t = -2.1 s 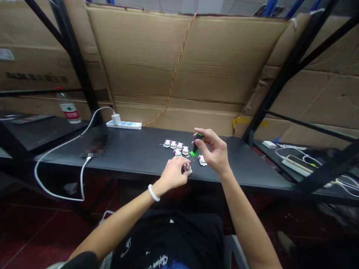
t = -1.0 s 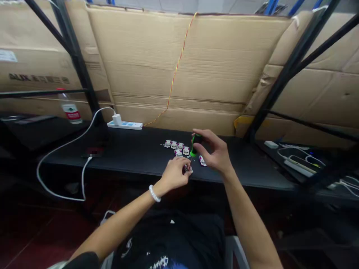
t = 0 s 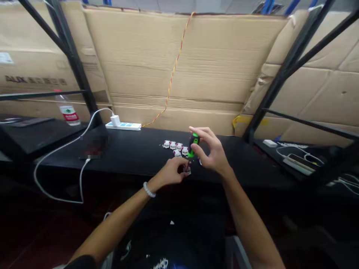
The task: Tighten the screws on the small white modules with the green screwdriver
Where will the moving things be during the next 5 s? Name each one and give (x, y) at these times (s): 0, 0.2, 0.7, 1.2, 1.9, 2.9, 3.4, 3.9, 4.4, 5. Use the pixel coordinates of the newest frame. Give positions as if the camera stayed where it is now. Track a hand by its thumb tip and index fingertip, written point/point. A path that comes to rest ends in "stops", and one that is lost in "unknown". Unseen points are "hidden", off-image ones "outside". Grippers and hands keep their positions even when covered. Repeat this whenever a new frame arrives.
green and black screwdriver: (192, 151) (193, 152) (191, 151) (191, 151) (190, 153) (193, 155) (226, 151) (247, 152) stops
right hand: (191, 145)/(188, 130) (191, 144)/(189, 130) (190, 145)/(188, 130) (194, 144)/(190, 130) (192, 147)/(186, 133) (189, 139)/(191, 140) (232, 136)/(238, 133) (262, 134)/(268, 133) (258, 134)/(264, 133) (258, 135)/(263, 133)

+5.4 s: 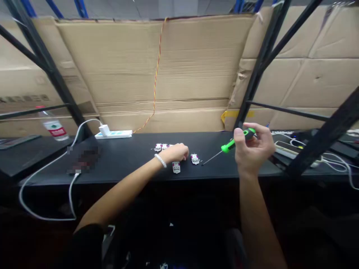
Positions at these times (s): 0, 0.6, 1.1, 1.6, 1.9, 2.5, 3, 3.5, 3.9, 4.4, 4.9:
green and black screwdriver: (228, 146) (230, 147) (229, 148) (227, 148) (226, 148) (222, 150) (196, 148) (191, 151) (186, 152) (181, 151) (183, 151)
left hand: (182, 158)/(184, 160) (180, 156)/(183, 158) (176, 156)/(177, 157) (173, 167)/(174, 169) (177, 165)/(177, 169) (179, 168)/(180, 172) (181, 172)/(181, 174) (182, 173)/(182, 174) (182, 172)/(182, 175) (183, 173)/(183, 175) (183, 178)/(183, 172)
right hand: (236, 128)/(242, 126) (237, 129)/(243, 126) (235, 129)/(240, 127) (233, 130)/(239, 127) (231, 131)/(236, 127) (224, 133)/(230, 128) (200, 139)/(203, 127) (192, 144)/(196, 130) (187, 146)/(187, 132) (181, 142)/(177, 130) (177, 144)/(176, 132)

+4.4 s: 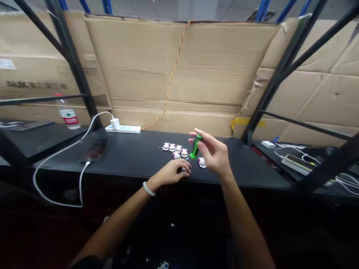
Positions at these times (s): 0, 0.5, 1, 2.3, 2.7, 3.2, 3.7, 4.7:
right hand: (196, 144)/(192, 131) (191, 145)/(191, 133) (192, 146)/(190, 130) (204, 145)/(204, 131) (198, 149)/(201, 129) (196, 141)/(193, 130) (195, 142)/(192, 128) (197, 142)/(194, 125)

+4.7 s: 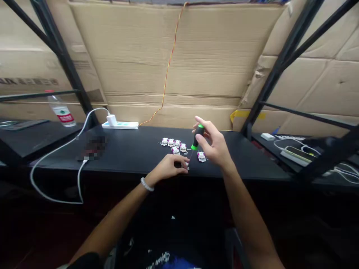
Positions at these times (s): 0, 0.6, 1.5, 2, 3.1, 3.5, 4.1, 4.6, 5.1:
right hand: (196, 136)/(192, 119) (207, 137)/(207, 116) (196, 139)/(191, 125) (191, 137)/(191, 125) (193, 138)/(190, 127) (194, 135)/(192, 130) (196, 132)/(194, 121) (197, 133)/(192, 123) (194, 135)/(190, 126)

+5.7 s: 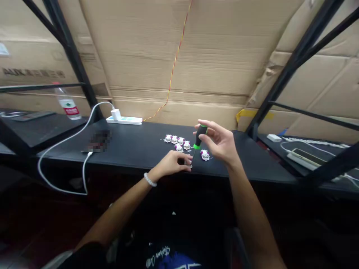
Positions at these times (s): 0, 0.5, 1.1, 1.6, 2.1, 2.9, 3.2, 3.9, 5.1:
green and black screwdriver: (197, 144) (200, 146) (201, 147) (200, 146) (200, 146) (204, 145) (201, 144) hidden (236, 150)
small white and pink module: (188, 163) (188, 163) (189, 163) (189, 163) (189, 164) (189, 164) (189, 163) (188, 164) (160, 152)
left hand: (192, 170)/(190, 168) (192, 170)/(190, 168) (192, 170)/(190, 168) (192, 170)/(190, 168) (192, 170)/(190, 169) (191, 170)/(189, 168) (192, 170)/(189, 168) (191, 170)/(189, 168) (175, 155)/(179, 146)
right hand: (199, 136)/(197, 122) (196, 133)/(199, 129) (197, 133)/(202, 130) (200, 140)/(198, 129) (196, 124)/(205, 134) (197, 131)/(209, 134) (199, 127)/(201, 130) unknown

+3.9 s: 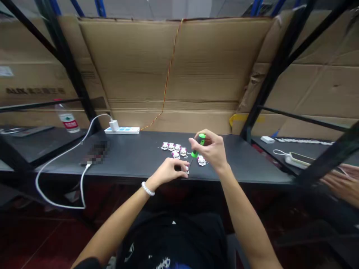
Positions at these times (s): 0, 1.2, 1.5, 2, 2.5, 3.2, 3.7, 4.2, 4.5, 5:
green and black screwdriver: hidden (228, 154) (230, 154) (230, 155) (232, 154) (236, 155) (235, 155) (234, 156) (230, 147) (197, 156)
small white and pink module: (186, 170) (158, 160) (152, 158) stops
small white and pink module: (176, 155) (176, 155) (177, 160) (183, 166) stops
left hand: (189, 176)/(187, 174) (173, 162)/(177, 153) (179, 166)/(182, 161) (186, 160)/(187, 162) (188, 153)/(189, 155) (187, 156)/(191, 156) (185, 158)/(188, 160) (185, 158)/(188, 161) (187, 152)/(189, 155) (191, 155)/(188, 155)

